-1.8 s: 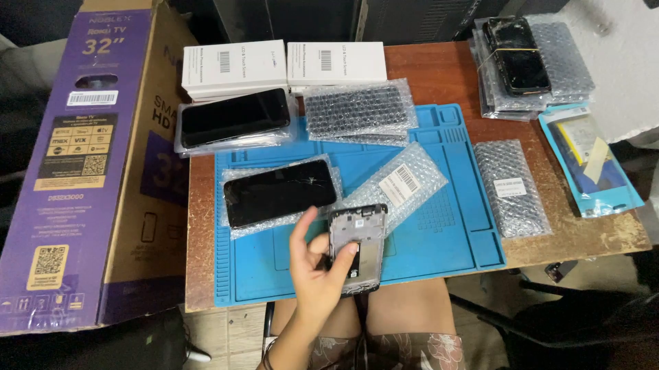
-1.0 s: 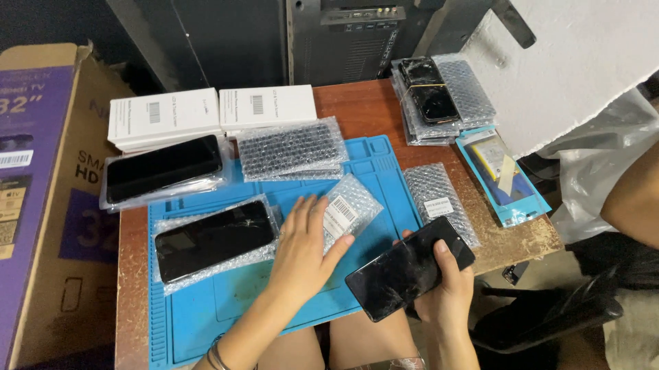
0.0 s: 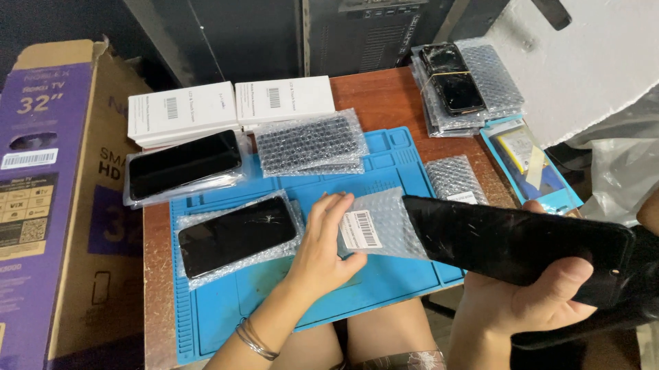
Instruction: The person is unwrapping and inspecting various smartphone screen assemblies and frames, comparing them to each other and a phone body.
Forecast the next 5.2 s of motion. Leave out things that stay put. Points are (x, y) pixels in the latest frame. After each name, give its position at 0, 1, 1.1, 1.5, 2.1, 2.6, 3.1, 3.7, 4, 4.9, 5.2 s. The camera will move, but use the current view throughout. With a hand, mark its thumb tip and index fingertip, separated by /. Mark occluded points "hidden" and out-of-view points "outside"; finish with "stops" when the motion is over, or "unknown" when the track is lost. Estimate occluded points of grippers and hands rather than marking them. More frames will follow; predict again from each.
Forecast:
bubble wrap sleeve with barcode label: (379, 226) (310, 244) (312, 244) (317, 200) (306, 187) (312, 188) (320, 182) (321, 184) (321, 186) stops
left hand: (358, 248)/(352, 199) (282, 234)/(359, 201) (278, 227)/(357, 203) (309, 204)/(280, 166) (286, 197)/(276, 171) (299, 198)/(285, 168) (311, 211)/(290, 166) (313, 211)/(306, 176) (319, 215)/(312, 187) (315, 212)/(311, 184) (312, 209)/(314, 187)
right hand: (581, 269)/(604, 240) (384, 219)/(364, 176) (362, 208)/(357, 176) (329, 186)/(323, 172) (330, 203)/(324, 178) (344, 204)/(335, 176) (350, 201)/(343, 174) (357, 198)/(343, 172) stops

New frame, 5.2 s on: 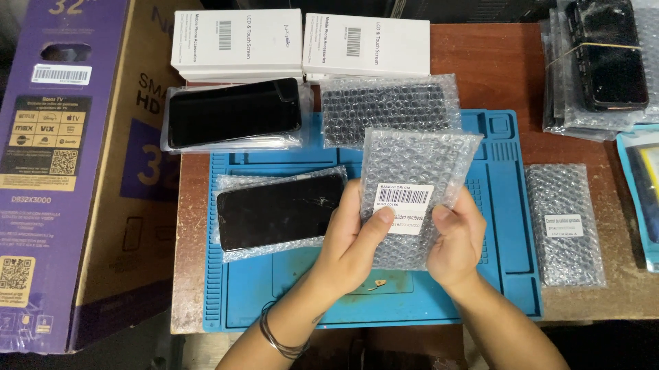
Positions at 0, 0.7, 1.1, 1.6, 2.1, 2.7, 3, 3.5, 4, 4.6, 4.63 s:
bubble wrap sleeve with barcode label: (412, 199) (398, 205) (396, 206) (407, 203) (433, 248) (397, 258) (389, 256) (399, 255) (427, 280) (618, 254) (616, 250)
left hand: (386, 216)/(392, 185) (381, 207)/(391, 182) (380, 208)/(391, 178) (377, 208)/(379, 174) (353, 210)/(356, 208) (386, 230)/(376, 213) (385, 230)/(373, 209) (400, 239)/(376, 209) (331, 231)/(339, 214) (422, 248)/(420, 205) (422, 245)/(421, 207)
right hand: (441, 208)/(428, 174) (434, 213)/(416, 185) (432, 211)/(415, 189) (426, 211)/(410, 202) (412, 239)/(399, 230) (412, 237)/(409, 234) (413, 235)/(409, 235) (414, 231)/(412, 232) (363, 270)/(414, 220) (565, 267)/(623, 209) (565, 265)/(620, 207)

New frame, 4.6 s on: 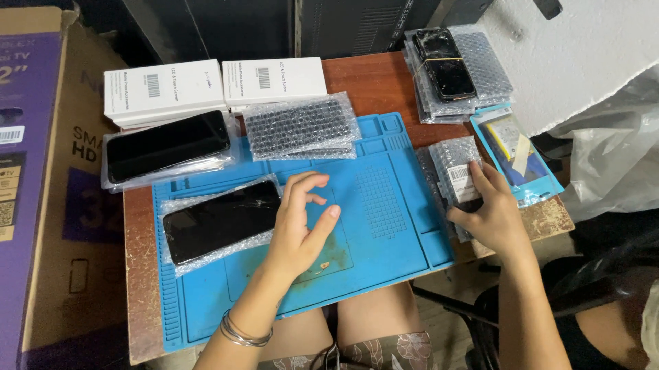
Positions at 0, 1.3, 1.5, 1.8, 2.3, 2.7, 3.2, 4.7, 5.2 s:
bubble wrap sleeve with small white label: (302, 125) (300, 125) (308, 124) (315, 143) (321, 146) (319, 155) (301, 137) (255, 155) (261, 157)
shattered phone screen assembly with flex cable: hidden (300, 126) (306, 125) (313, 147) (319, 148) (322, 155) (402, 106) (407, 103) (404, 108)
left hand: (334, 207)/(327, 179) (349, 237)/(352, 234) (327, 205)/(331, 190) (316, 194)/(248, 128) (285, 196)/(266, 146) (281, 194)/(278, 142) (282, 183)/(237, 134) (230, 219)/(310, 168) (237, 221)/(313, 187)
right hand: (453, 212)/(474, 161) (335, 125)/(350, 120) (356, 114)/(360, 118) (359, 127)/(371, 137) (385, 135)/(363, 137) (354, 144)/(362, 121) (451, 96)/(451, 86) (428, 97)/(430, 88) (425, 99)/(428, 87)

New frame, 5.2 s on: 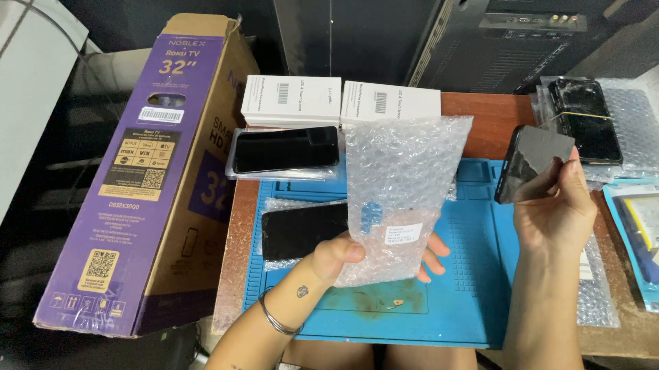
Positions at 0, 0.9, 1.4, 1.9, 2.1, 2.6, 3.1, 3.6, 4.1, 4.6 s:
bubble wrap sleeve with small white label: (399, 198) (438, 184) (453, 184) stops
shattered phone screen assembly with flex cable: (535, 164) (547, 140) (409, 184) (389, 181) (391, 180) (452, 225) (454, 186) (452, 190) stops
left hand: (362, 254)/(435, 235) (421, 239)/(413, 205) (392, 214)/(389, 186) (369, 193)/(371, 173) (376, 194)/(376, 176) (391, 218)/(393, 198) (405, 219)/(402, 207) (401, 217)/(403, 214) (399, 221)/(404, 216) (403, 215)/(399, 191)
right hand: (568, 162)/(573, 148) (507, 191)/(521, 164) (432, 230)/(437, 211) (420, 249)/(408, 210) (419, 236)/(413, 201) (536, 180)/(500, 160) (466, 206)/(463, 172) (467, 201)/(467, 171) stops

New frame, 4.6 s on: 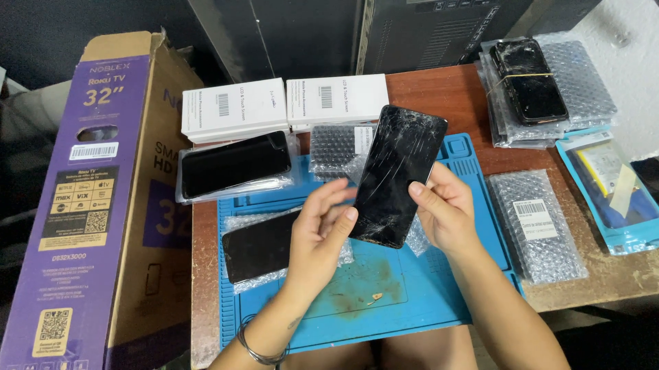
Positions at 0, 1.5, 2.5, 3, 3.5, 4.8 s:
shattered phone screen assembly with flex cable: (397, 177) (376, 189) (385, 196) (392, 195) (391, 197) (395, 202)
left hand: (353, 213)/(347, 188) (384, 247)/(364, 192) (358, 213)/(372, 192) (364, 223)/(377, 202) (360, 219)/(373, 197) (374, 226)/(366, 186)
right hand: (414, 184)/(408, 157) (385, 213)/(379, 173) (391, 192)/(389, 188) (393, 199)/(391, 199) (388, 189)/(442, 155) (384, 194)/(396, 173)

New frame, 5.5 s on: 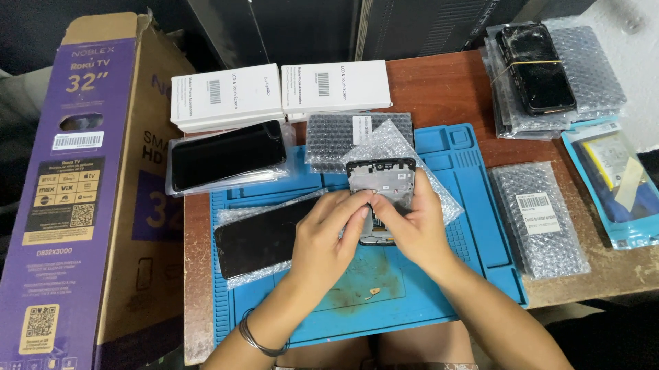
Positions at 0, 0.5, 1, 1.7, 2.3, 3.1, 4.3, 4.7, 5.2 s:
shattered phone screen assembly with flex cable: (382, 201) (364, 203) (344, 189) (345, 191) (372, 209) (356, 235) (364, 231) stops
left hand: (362, 209)/(371, 194) (342, 198)/(346, 180) (319, 191)/(318, 171) (324, 198)/(324, 172) (349, 212)/(356, 184) (328, 206)/(335, 188) (324, 207)/(336, 182) stops
right hand: (376, 195)/(383, 177) (369, 214)/(364, 173) (362, 240)/(347, 187) (358, 240)/(347, 188) (382, 200)/(374, 182) (363, 225)/(360, 223) (370, 220)/(375, 221) stops

